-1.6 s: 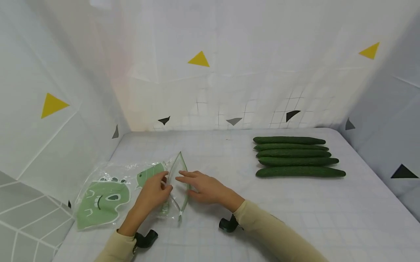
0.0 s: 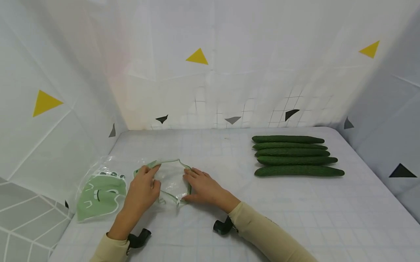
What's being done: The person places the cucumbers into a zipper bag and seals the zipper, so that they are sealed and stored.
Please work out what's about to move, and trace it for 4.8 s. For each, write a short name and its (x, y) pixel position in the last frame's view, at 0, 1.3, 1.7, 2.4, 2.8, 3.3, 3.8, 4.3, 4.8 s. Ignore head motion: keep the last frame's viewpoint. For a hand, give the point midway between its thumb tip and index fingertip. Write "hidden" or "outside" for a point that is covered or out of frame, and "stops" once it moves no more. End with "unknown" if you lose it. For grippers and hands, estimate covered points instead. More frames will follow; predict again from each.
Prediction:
long green cucumber: (299, 171) (299, 171) (299, 171) (299, 171) (298, 173) (294, 173) (273, 163) (256, 160) (230, 164)
left hand: (161, 173) (165, 175) (167, 176) (167, 174) (168, 173) (168, 174) (168, 173) (170, 174) (174, 175)
right hand: (187, 188) (261, 156) (289, 159) (320, 168) (324, 176) (321, 175) (300, 169) (283, 166) (258, 170)

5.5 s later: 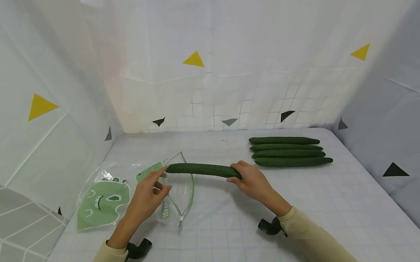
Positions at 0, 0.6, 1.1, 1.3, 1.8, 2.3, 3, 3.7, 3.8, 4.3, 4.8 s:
clear zipper bag with green dinosaur print: (132, 193) (136, 193) (137, 193) (138, 192) (139, 193) (139, 191) (142, 191) (142, 192) stops
long green cucumber: (205, 170) (186, 171) (177, 174) (176, 175) (177, 177) (170, 173) (160, 169) (156, 170) (156, 170) (152, 169) (151, 170)
left hand: (173, 177) (178, 179) (179, 180) (180, 181) (181, 181) (182, 181) stops
right hand: (233, 175) (217, 179) (204, 179) (200, 179) (209, 186) (203, 181) (190, 178) (191, 174) (194, 176) (197, 177) (196, 172)

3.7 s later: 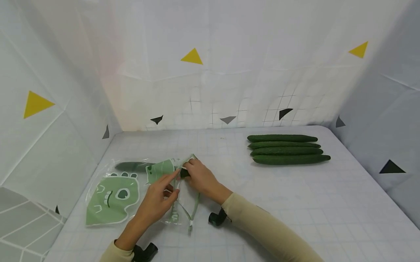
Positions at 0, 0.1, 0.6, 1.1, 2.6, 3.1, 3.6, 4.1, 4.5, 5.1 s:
right hand: (189, 172) (193, 174) (196, 175) (194, 170) (274, 153) (301, 152) (313, 158) (313, 163) (312, 164) (311, 167)

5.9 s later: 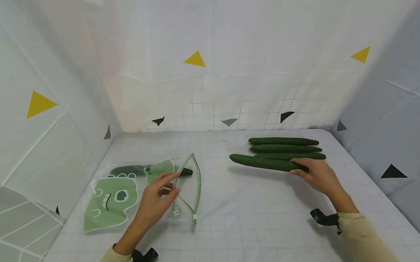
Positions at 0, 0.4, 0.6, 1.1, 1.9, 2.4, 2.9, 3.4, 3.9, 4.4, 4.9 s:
long green cucumber: (271, 164) (259, 167) (252, 169) (234, 174) (210, 177) (195, 179) (183, 180) (181, 182) (189, 183) (186, 182) (177, 181)
right hand: (296, 168) (284, 170) (278, 171) (260, 176) (235, 179) (220, 181) (209, 184) (206, 186) (220, 189) (213, 185) (201, 182)

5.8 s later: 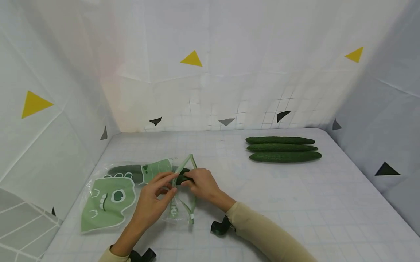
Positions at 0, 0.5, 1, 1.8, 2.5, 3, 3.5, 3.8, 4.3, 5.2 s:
right hand: (186, 182) (182, 182) (196, 179) (254, 156) (296, 151) (312, 154) (314, 157) (314, 158) (313, 162) (308, 161)

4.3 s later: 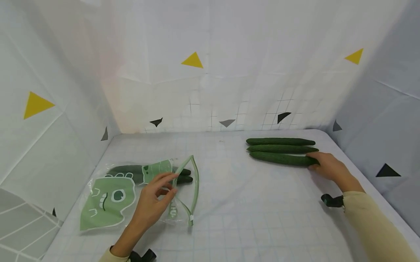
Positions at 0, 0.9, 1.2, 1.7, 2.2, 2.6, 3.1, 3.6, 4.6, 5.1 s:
long green cucumber: (285, 159) (281, 157) (274, 159) (263, 162) (251, 168) (240, 174) (224, 177) (210, 180) (181, 188) (173, 191)
right hand: (313, 163) (308, 162) (301, 162) (291, 165) (280, 170) (269, 175) (255, 178) (240, 180) (209, 187) (201, 192)

